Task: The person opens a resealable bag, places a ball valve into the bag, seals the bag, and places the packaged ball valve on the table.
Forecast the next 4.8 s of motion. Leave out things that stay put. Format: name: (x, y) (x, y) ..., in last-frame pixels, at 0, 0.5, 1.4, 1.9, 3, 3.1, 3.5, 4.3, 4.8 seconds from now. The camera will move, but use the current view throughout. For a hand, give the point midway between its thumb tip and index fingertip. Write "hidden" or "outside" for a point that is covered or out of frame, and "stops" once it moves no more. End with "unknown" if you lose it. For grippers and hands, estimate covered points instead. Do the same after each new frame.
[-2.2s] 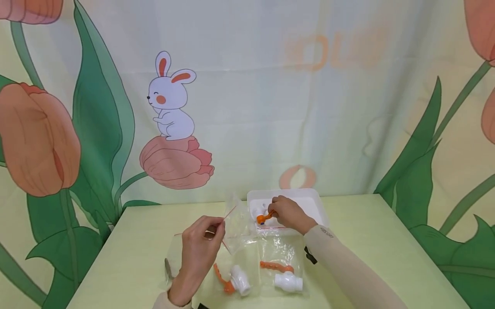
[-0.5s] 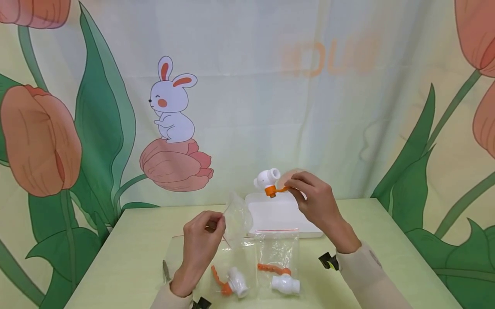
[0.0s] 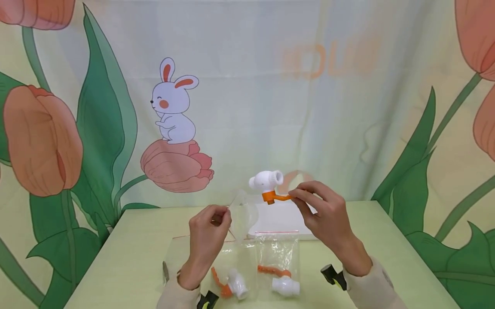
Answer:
white ball valve with orange handle: (267, 185) (260, 201) (257, 213) (258, 216) (264, 229) (265, 232) (258, 254) (250, 257) (251, 252)
clear resealable bag with red zip strip: (242, 218) (246, 224) (249, 227) (252, 230) (260, 237) (260, 237) (259, 241) (256, 244) (254, 242)
left hand: (225, 206) (231, 204) (239, 208) (244, 212) (251, 215) (251, 214) (248, 212) (242, 209) (236, 207)
right hand: (279, 191) (274, 207) (265, 217) (262, 218) (261, 224) (261, 225) (259, 225) (266, 219) (266, 225)

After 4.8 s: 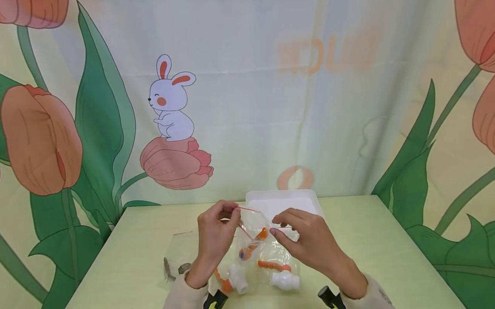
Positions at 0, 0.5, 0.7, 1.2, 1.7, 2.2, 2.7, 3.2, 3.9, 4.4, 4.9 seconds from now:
white ball valve with orange handle: (250, 248) (246, 240) (246, 241) (249, 245) (262, 253) (269, 255) (270, 253) (269, 258) (268, 259) (260, 258) (266, 259)
clear resealable bag with red zip strip: (253, 238) (250, 232) (250, 232) (252, 235) (259, 240) (264, 242) stops
left hand: (234, 203) (232, 200) (232, 199) (237, 202) (240, 204) (240, 206) (253, 205) (259, 211) stops
right hand: (265, 221) (254, 231) (252, 227) (252, 220) (259, 215) (265, 211) stops

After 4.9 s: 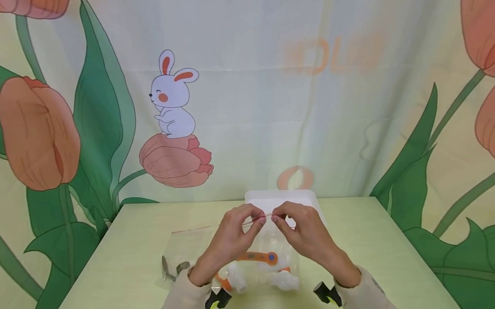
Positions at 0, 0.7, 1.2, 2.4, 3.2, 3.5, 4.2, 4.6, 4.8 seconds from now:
white ball valve with orange handle: (267, 259) (269, 260) (269, 261) (270, 258) (275, 258) (278, 258) (283, 259) (287, 256) (286, 256)
clear resealable bag with red zip strip: (266, 245) (267, 245) (266, 246) (266, 244) (270, 244) (272, 245) (275, 245) stops
left hand: (258, 213) (256, 215) (255, 216) (246, 217) (244, 218) (244, 220) (243, 222) stops
right hand: (265, 212) (266, 213) (266, 213) (270, 212) (276, 211) (279, 210) (284, 210) stops

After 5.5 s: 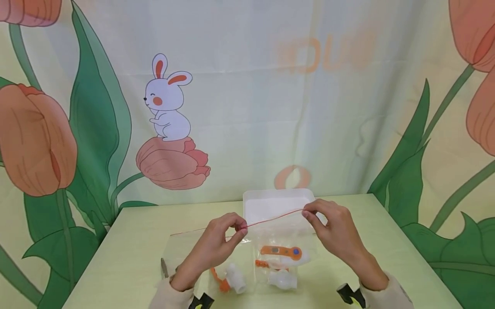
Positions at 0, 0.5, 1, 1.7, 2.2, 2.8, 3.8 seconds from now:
white ball valve with orange handle: (289, 255) (296, 256) (312, 262) (326, 275) (331, 285) (329, 282) (327, 273)
clear resealable bag with red zip strip: (278, 242) (289, 243) (311, 247) (330, 261) (334, 269) (328, 264) (322, 257)
left hand: (243, 223) (256, 222) (274, 226) (292, 239) (296, 247) (291, 234) (282, 224)
right hand: (291, 207) (308, 210) (325, 214) (341, 223) (343, 230) (335, 221) (325, 216)

